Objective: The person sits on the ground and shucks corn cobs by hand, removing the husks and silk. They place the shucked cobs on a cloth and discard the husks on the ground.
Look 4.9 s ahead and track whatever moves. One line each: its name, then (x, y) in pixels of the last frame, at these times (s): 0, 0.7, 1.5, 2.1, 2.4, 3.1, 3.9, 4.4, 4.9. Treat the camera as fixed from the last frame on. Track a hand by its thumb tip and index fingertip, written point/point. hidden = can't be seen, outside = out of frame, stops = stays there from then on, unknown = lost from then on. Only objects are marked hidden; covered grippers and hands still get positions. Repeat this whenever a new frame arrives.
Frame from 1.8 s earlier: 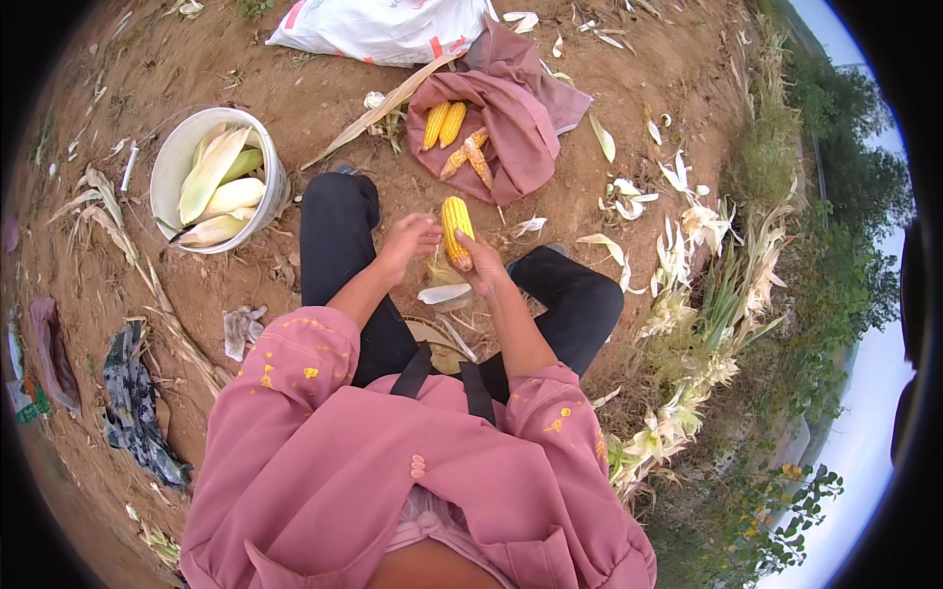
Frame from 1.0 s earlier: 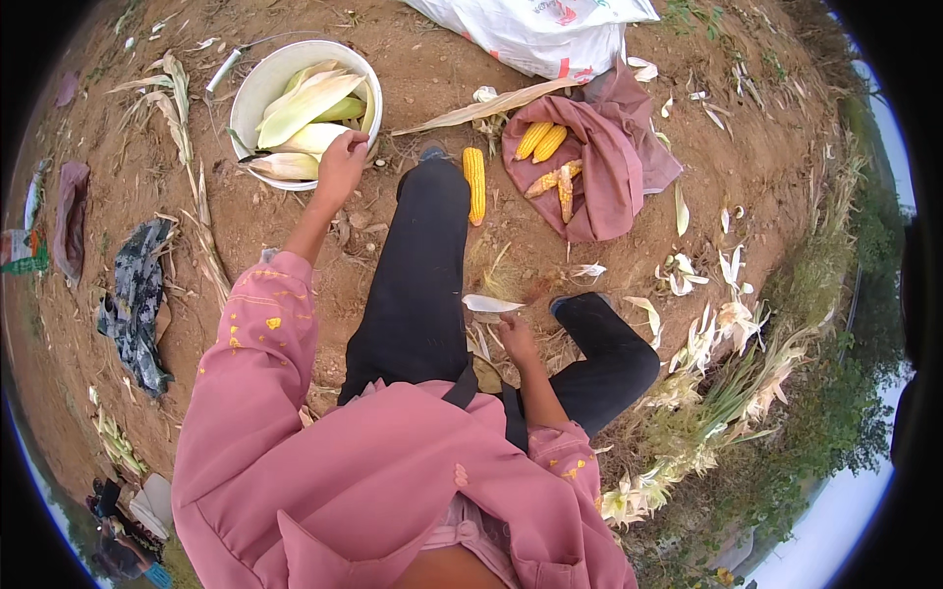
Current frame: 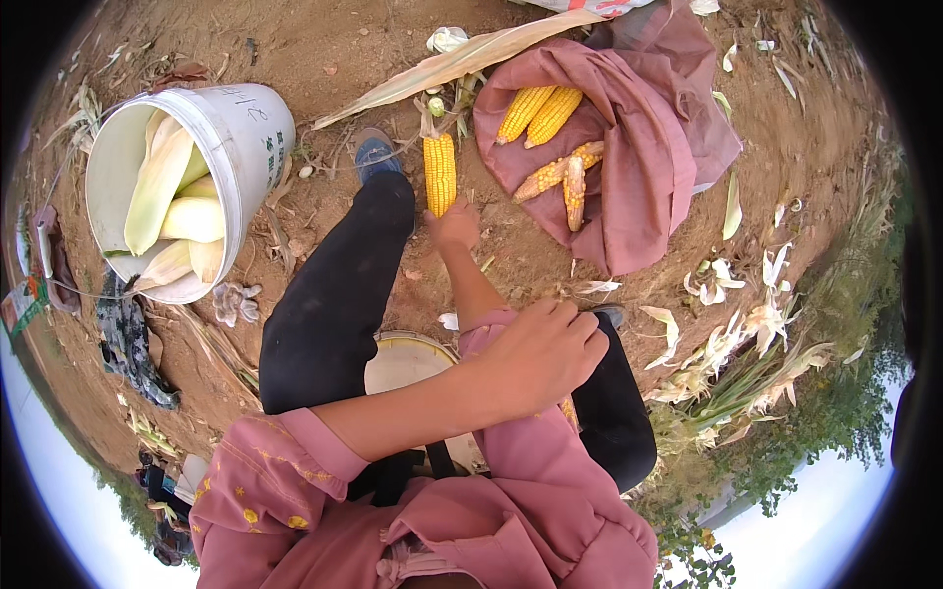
shucked yellow corn cob: (439, 174) (610, 148) (636, 104) stops
corn ear with pale husk: (192, 219) (192, 219) (192, 219) (199, 211) (222, 195) (154, 394) (465, 427) (473, 403) (466, 432)
left hand: (576, 361)/(580, 345) (575, 362)/(581, 351) (582, 320)/(587, 308) (190, 236)/(185, 221) (226, 209)/(225, 166) (184, 389)/(107, 410) (482, 438)/(506, 404) (487, 419)/(489, 375) (494, 440)/(502, 390)
right hand: (428, 212)/(459, 201) (606, 157)/(606, 164) (491, 322)/(491, 313) (543, 334)/(546, 323) (493, 388)/(497, 374) (490, 371)/(492, 350) (503, 440)/(526, 402) (506, 424)/(541, 377) (523, 439)/(526, 415)

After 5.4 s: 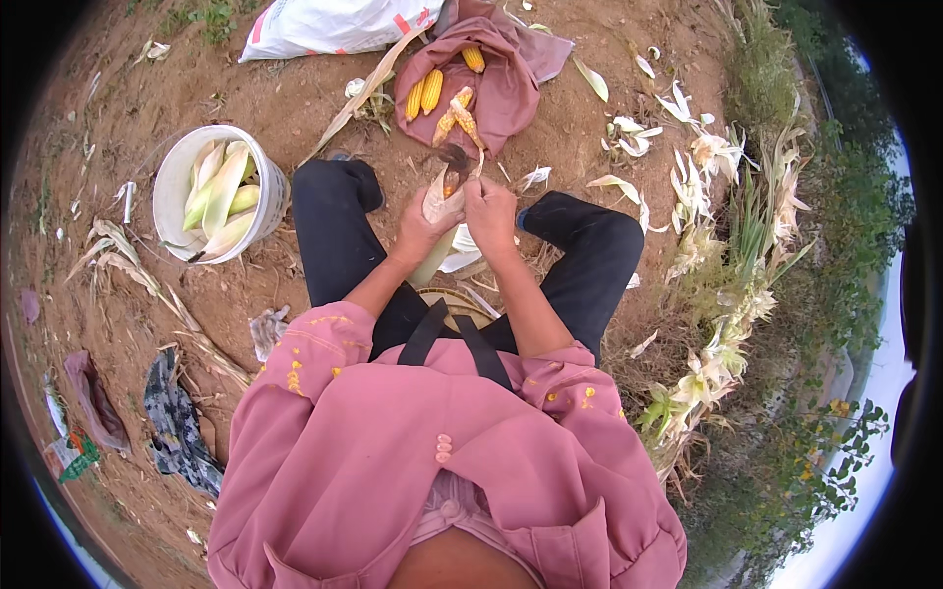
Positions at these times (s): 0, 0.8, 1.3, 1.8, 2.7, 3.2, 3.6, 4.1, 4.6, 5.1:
corn ear with pale husk: (441, 221) (433, 225) (404, 196) (461, 180) (469, 183) (499, 203) (569, 212) (513, 178) (473, 160) (461, 188)
left hand: (462, 214)/(445, 188) (403, 167)/(425, 179) (402, 156)/(397, 148) (440, 137)/(449, 131) (447, 125)/(457, 135) (443, 153)/(457, 161) (372, 170)/(371, 157) (513, 203)/(503, 161) (475, 179)/(469, 149) (456, 175)/(471, 192)
right hand: (472, 182)/(469, 193) (502, 189)/(490, 186) (458, 229)/(471, 203) (432, 226)/(465, 186) (437, 222)/(477, 183) (515, 183)/(509, 175) (614, 201)/(578, 183) (566, 144)/(534, 130) (529, 130)/(499, 136) (504, 132)/(485, 130)

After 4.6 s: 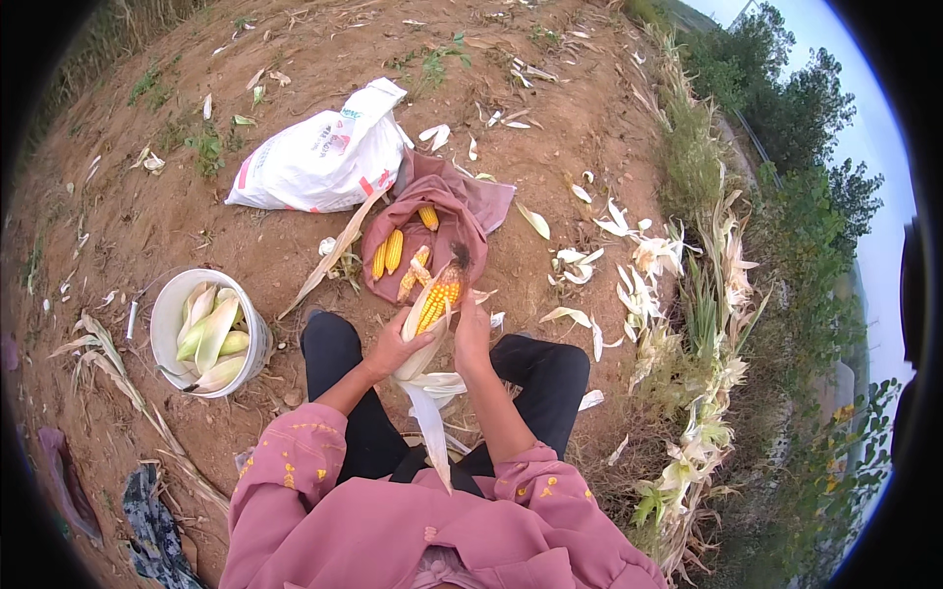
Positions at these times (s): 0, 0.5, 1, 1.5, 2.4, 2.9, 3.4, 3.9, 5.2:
corn ear with pale husk: (429, 322) (423, 347) (420, 344) (421, 344) (411, 346) (402, 341) (409, 337) (400, 335) (392, 339)
left hand: (433, 337)/(427, 311) (418, 334)/(431, 346) (417, 332)/(430, 348) (417, 330)/(431, 335) (404, 322)/(432, 336) (379, 314)/(428, 335) (402, 319)/(421, 314) (391, 305)/(402, 300) (376, 301)/(394, 302)
right hand: (473, 291)/(449, 298) (453, 295)/(437, 294) (449, 294)/(445, 304) (451, 299)/(442, 304) (439, 288)/(434, 290) (437, 283)/(428, 288) (440, 291)/(434, 294) (431, 293)/(423, 294) (411, 314)/(409, 313)

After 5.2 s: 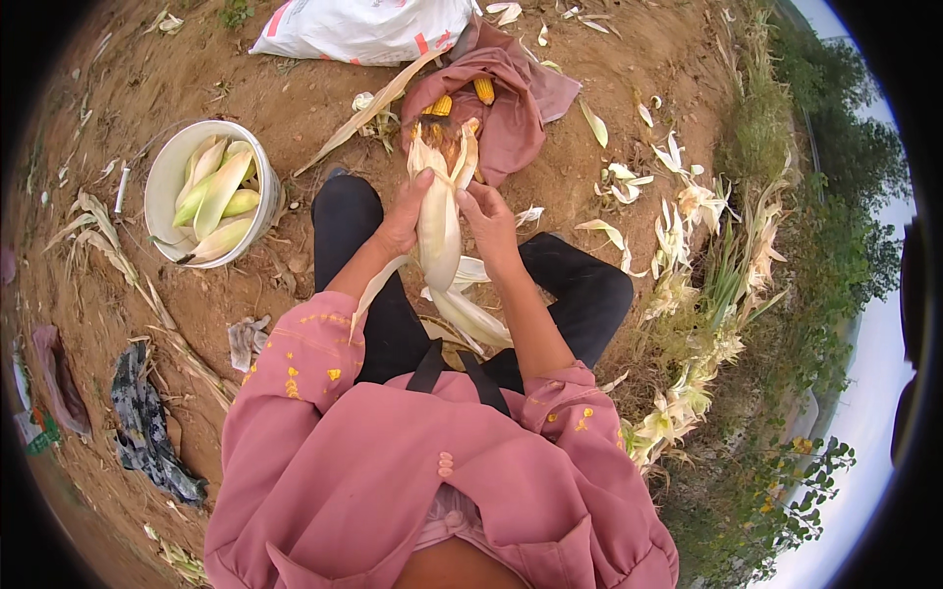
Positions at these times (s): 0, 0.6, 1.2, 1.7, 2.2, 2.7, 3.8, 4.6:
corn ear with pale husk: (438, 218) (438, 208) (451, 242) (458, 246) (474, 249) (522, 256) (494, 221) (462, 201)
left hand: (428, 170)/(447, 175) (401, 155)/(442, 168) (459, 196)/(473, 203) (467, 204)/(468, 194) (467, 210)/(463, 209) (417, 248)/(407, 256) (496, 252)/(483, 225) (459, 205)/(472, 209)
right hand: (467, 193)/(463, 192) (523, 270)/(520, 264) (478, 187)/(454, 197) (492, 192)/(469, 205) (533, 197)/(502, 202) (600, 232)/(569, 221) (555, 187)/(526, 178) (525, 252)/(535, 235)

